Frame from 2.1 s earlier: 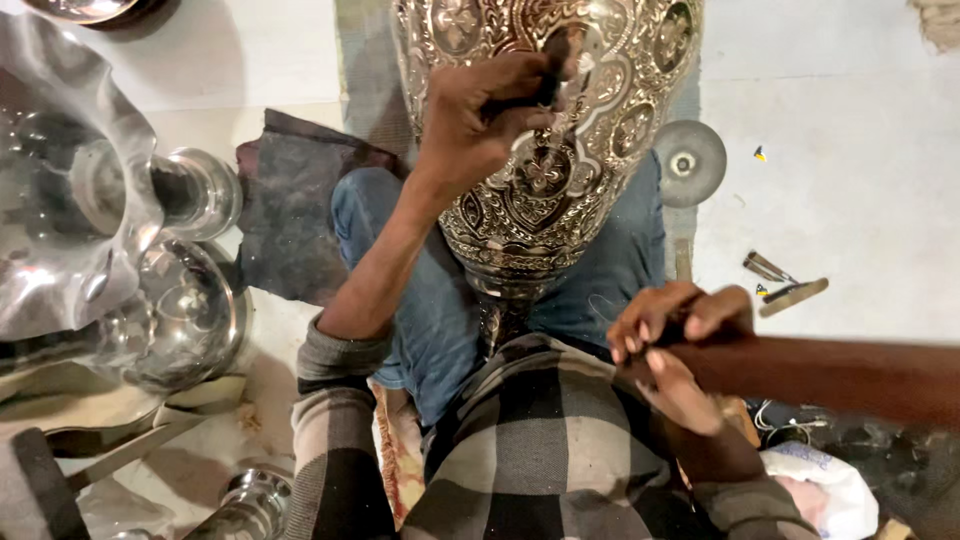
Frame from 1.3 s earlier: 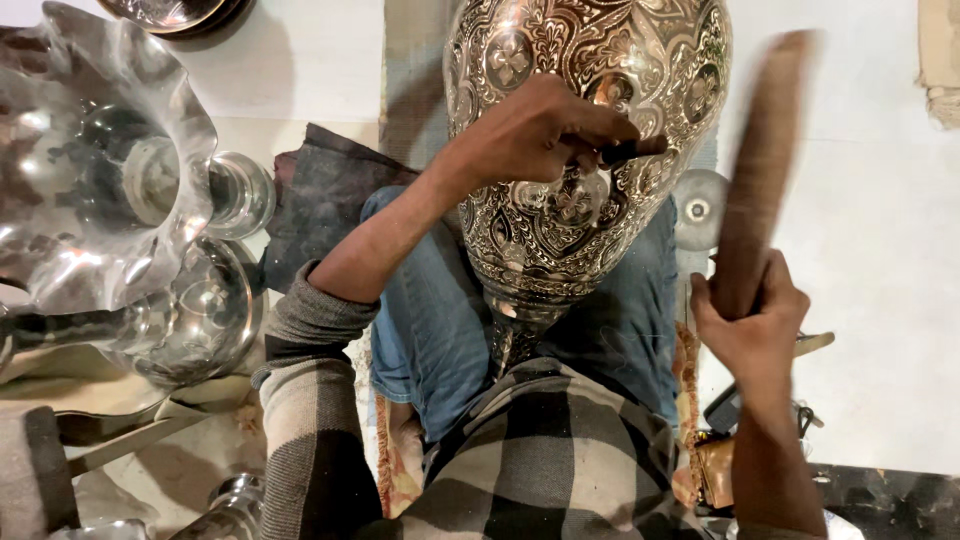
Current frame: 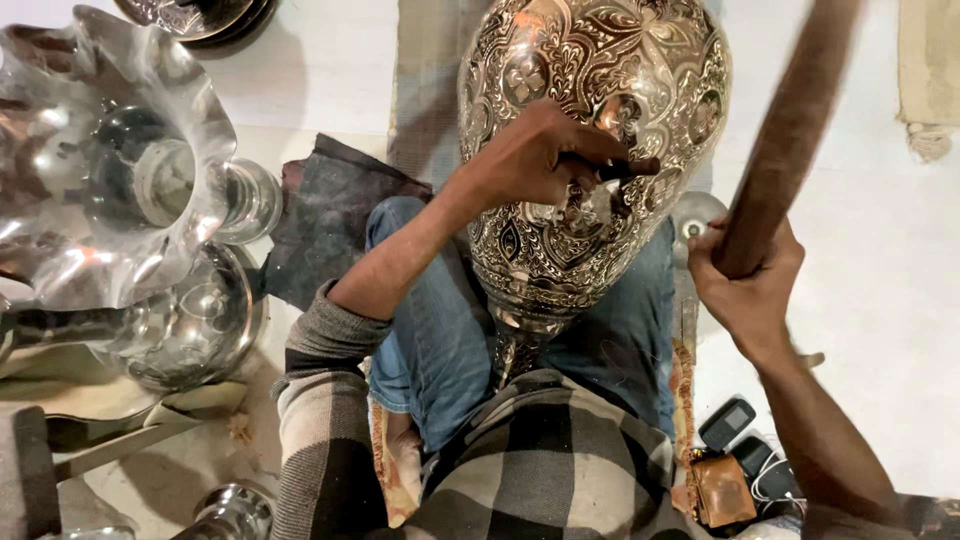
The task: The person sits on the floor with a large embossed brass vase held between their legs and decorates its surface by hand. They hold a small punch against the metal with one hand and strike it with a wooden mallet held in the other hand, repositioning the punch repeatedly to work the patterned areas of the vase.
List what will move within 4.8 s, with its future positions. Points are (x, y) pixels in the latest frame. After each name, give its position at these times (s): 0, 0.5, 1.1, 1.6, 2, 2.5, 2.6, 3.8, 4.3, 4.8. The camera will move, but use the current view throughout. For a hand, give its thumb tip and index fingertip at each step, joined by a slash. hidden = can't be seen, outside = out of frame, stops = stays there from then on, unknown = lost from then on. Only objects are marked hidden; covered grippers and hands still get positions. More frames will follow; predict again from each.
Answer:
wooden mallet stick: (790, 127) (674, 114) (656, 113) (685, 226) (708, 208) (681, 197) (740, 195) (657, 193) (724, 139) (624, 138)
small dark metal punch: (627, 170) (620, 155) (613, 157) (621, 205) (626, 211) (618, 202) (621, 198) (596, 198) (598, 186) (582, 171)
left hand: (573, 166)/(631, 156) (580, 165)/(609, 156) (575, 165)/(616, 152) (585, 194)/(620, 197) (581, 191)/(624, 205) (572, 189)/(616, 191) (568, 192)/(611, 195) (546, 190)/(607, 191) (552, 184)/(592, 172) (560, 172)/(588, 159)
right hand: (714, 231)/(733, 218) (714, 242)/(734, 216) (706, 232)/(734, 203) (658, 301)/(682, 300) (656, 297)/(681, 295) (656, 285)/(679, 268) (657, 283)/(682, 267) (648, 281)/(673, 261) (677, 244)/(704, 229) (673, 253)/(688, 219)

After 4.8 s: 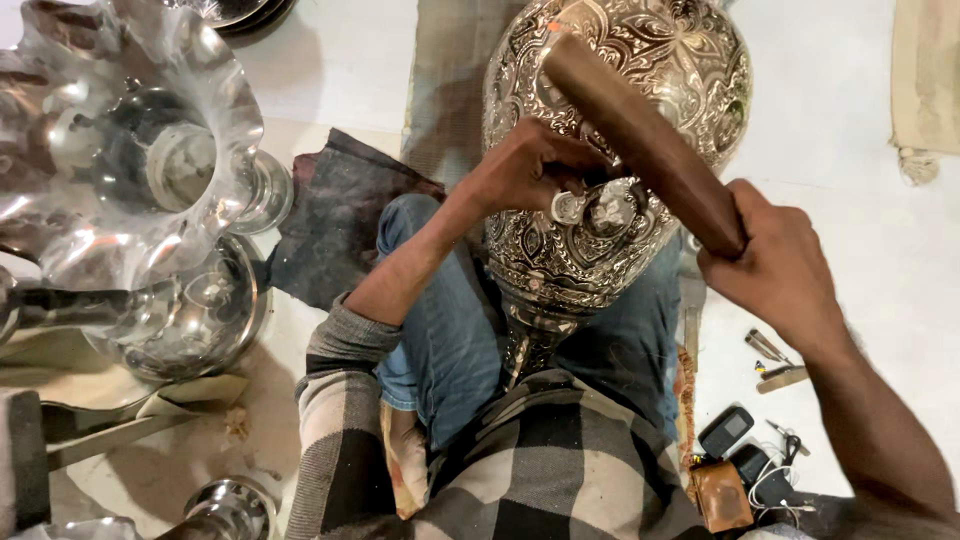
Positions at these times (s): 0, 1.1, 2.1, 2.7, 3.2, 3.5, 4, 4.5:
wooden mallet stick: (645, 144) (598, 124) (552, 89) (511, 85) (513, 122) (498, 128) (488, 134) (773, 238)
small dark metal punch: (600, 175) (571, 163) (554, 154) (548, 166) (541, 173) (537, 181) (528, 192) (578, 140)
left hand: (578, 176)/(607, 164) (556, 170)/(578, 147) (552, 170)/(563, 154) (543, 194)/(558, 170) (546, 191)/(557, 176) (545, 196)/(557, 184) (540, 205)/(541, 200) (599, 164)/(597, 122)
right hand: (688, 258)/(704, 226) (712, 222)/(717, 179) (687, 167)/(686, 111) (641, 160)/(648, 99) (637, 171)/(612, 108) (610, 172)/(599, 123) (592, 182)/(587, 124) (664, 296)/(674, 298)

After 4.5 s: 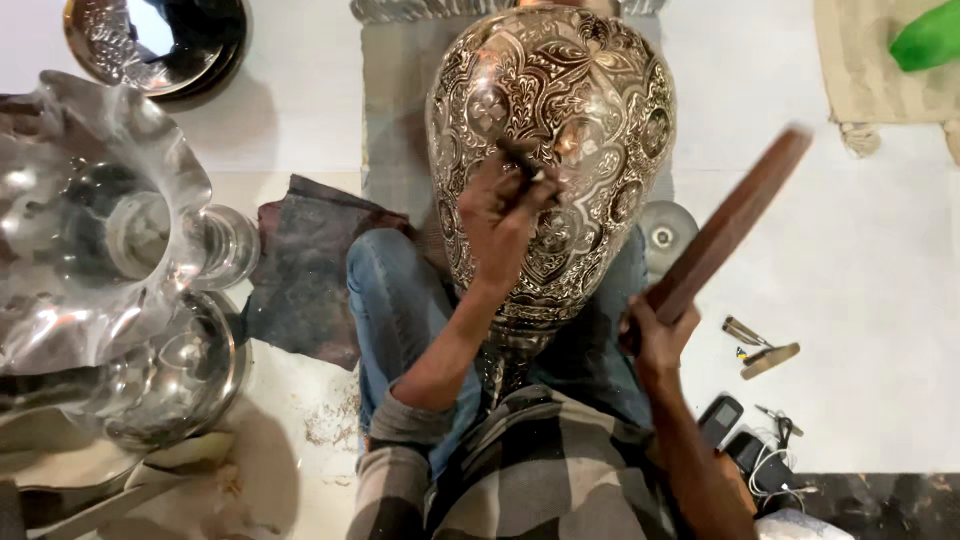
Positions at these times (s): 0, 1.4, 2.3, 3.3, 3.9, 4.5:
wooden mallet stick: (727, 228) (549, 122) (488, 137) (540, 77) (579, 68) (598, 49)
small dark metal punch: (522, 160) (546, 174) (541, 177) (555, 147) (567, 131) (575, 110)
left hand: (546, 180)/(537, 142) (546, 157)/(536, 132) (553, 154)/(551, 157) (561, 134)/(569, 111) (564, 128)/(584, 99) (575, 134)/(588, 112)
right hand: (634, 297)/(645, 298) (688, 161)/(695, 128) (637, 150)/(637, 111) (683, 147)/(691, 87) (708, 138)/(724, 84) (711, 141)/(729, 86)

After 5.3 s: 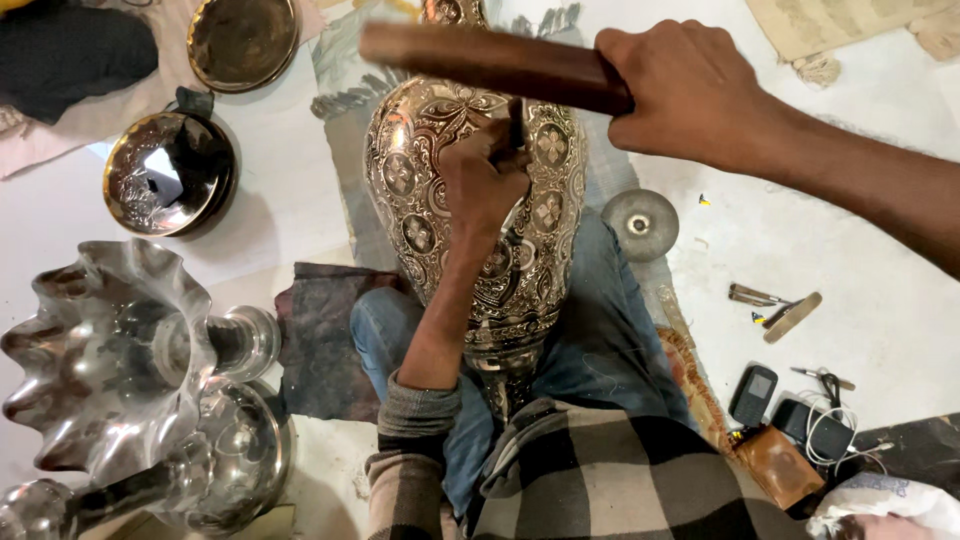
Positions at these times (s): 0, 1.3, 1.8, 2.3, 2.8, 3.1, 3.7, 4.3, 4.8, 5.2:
wooden mallet stick: (498, 66) (539, 68) (588, 80) (644, 76) (603, 102) (664, 95) (613, 120) (622, 129) (665, 128) (620, 140)
small dark metal punch: (516, 125) (538, 128) (556, 128) (567, 136) (570, 142) (573, 146) (577, 154) (578, 160) (578, 163) (582, 169)
left hand: (515, 164)/(519, 122) (531, 163)/(541, 137) (538, 164)/(546, 150) (543, 167)/(560, 150) (541, 171)/(559, 157) (539, 173)/(559, 155) (534, 172)/(553, 167) (543, 180)/(558, 174) stops
right hand: (629, 121)/(627, 75) (656, 141)/(661, 112) (664, 165)/(671, 137) (667, 166)/(670, 143) (663, 194)/(661, 168) (666, 191)/(670, 172) (649, 221)/(652, 195) (659, 232)/(654, 206) (651, 227)/(659, 211) (642, 249)/(638, 221)

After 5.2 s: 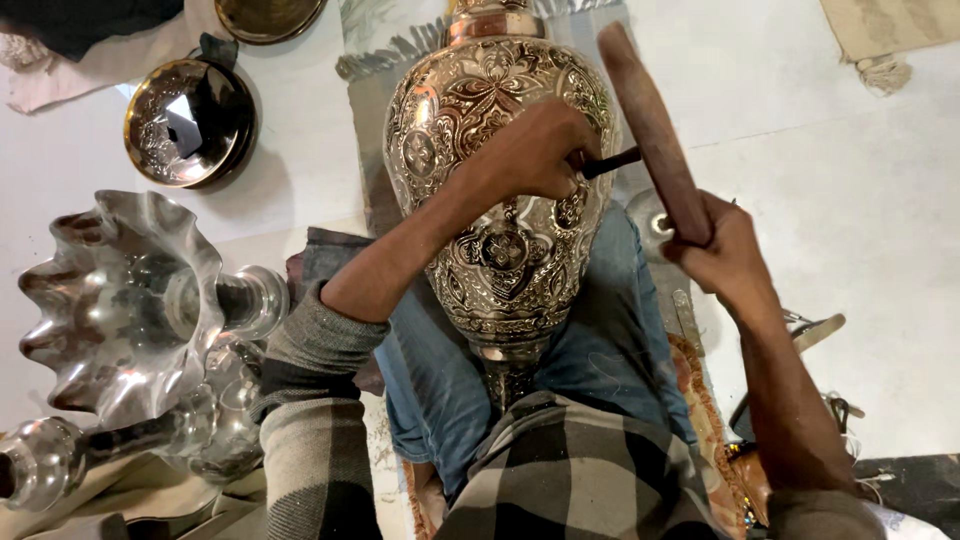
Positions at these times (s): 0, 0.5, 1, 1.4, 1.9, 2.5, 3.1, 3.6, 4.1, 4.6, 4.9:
wooden mallet stick: (654, 135) (737, 157) (705, 186) (743, 212) (636, 124) (617, 101) (671, 114) (674, 120) (657, 146) (645, 160) (683, 165)
small dark metal punch: (610, 162) (611, 177) (606, 187) (604, 193) (575, 156) (572, 154) (584, 166) (588, 175) (590, 183) (590, 188) (589, 195)
left hand: (563, 176)/(592, 164) (567, 180)/(594, 178) (561, 187)/(592, 185) (561, 185)/(591, 185) (545, 185)/(558, 167) (540, 189)/(557, 167) (546, 193)/(580, 167) (549, 198)/(576, 185) (554, 196)/(578, 190) (549, 202)/(577, 195) (548, 208)/(578, 194)
right hand: (663, 251)/(662, 222) (659, 262)/(675, 251) (645, 285)/(662, 269) (639, 288)/(656, 278) (691, 238)/(709, 201) (672, 211)/(692, 180) (670, 229)/(676, 206) (669, 234)/(678, 201) (663, 264)/(670, 235) (662, 276)/(662, 242) (656, 280)/(665, 256)

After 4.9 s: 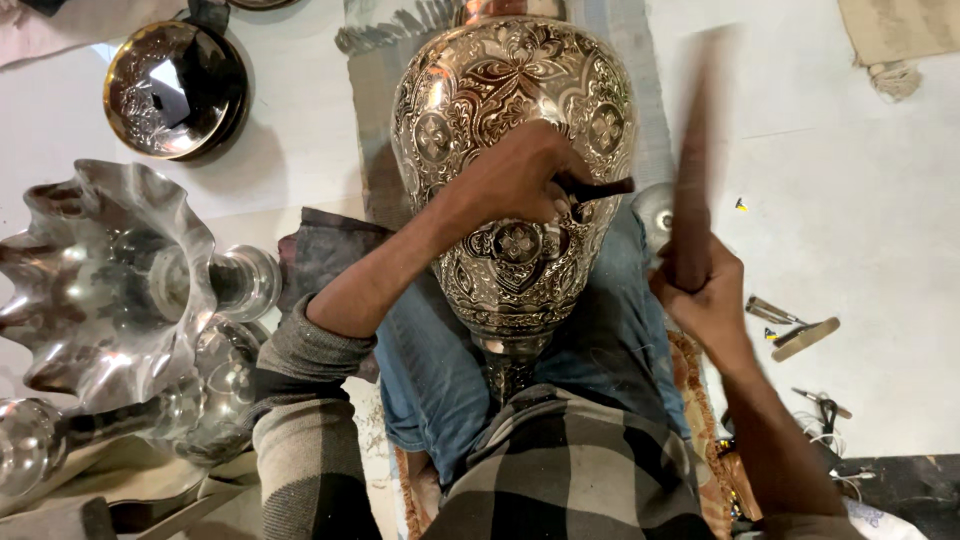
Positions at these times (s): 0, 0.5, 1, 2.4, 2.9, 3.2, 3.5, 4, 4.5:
wooden mallet stick: (698, 162) (685, 228) (516, 135) (500, 172) (478, 169) (493, 158) (519, 165) (516, 134) (515, 196)
small dark metal punch: (602, 189) (583, 188) (509, 212) (511, 221) (509, 222) (516, 217) (519, 213) (529, 202) (511, 240)
left hand: (559, 200)/(591, 187) (537, 201)/(583, 179) (515, 207)/(520, 184) (517, 204)/(527, 190) (516, 211)/(527, 191) (525, 209)/(535, 188) (522, 205)/(537, 192) (523, 213)/(538, 179) (523, 222)/(526, 213)
right hand: (662, 277)/(672, 254) (642, 330)/(659, 307) (670, 219)/(682, 160) (633, 202)/(605, 148) (627, 217)/(613, 161) (651, 211)/(637, 159) (655, 212)/(641, 147) (652, 220)/(653, 163) (676, 236)/(659, 190)

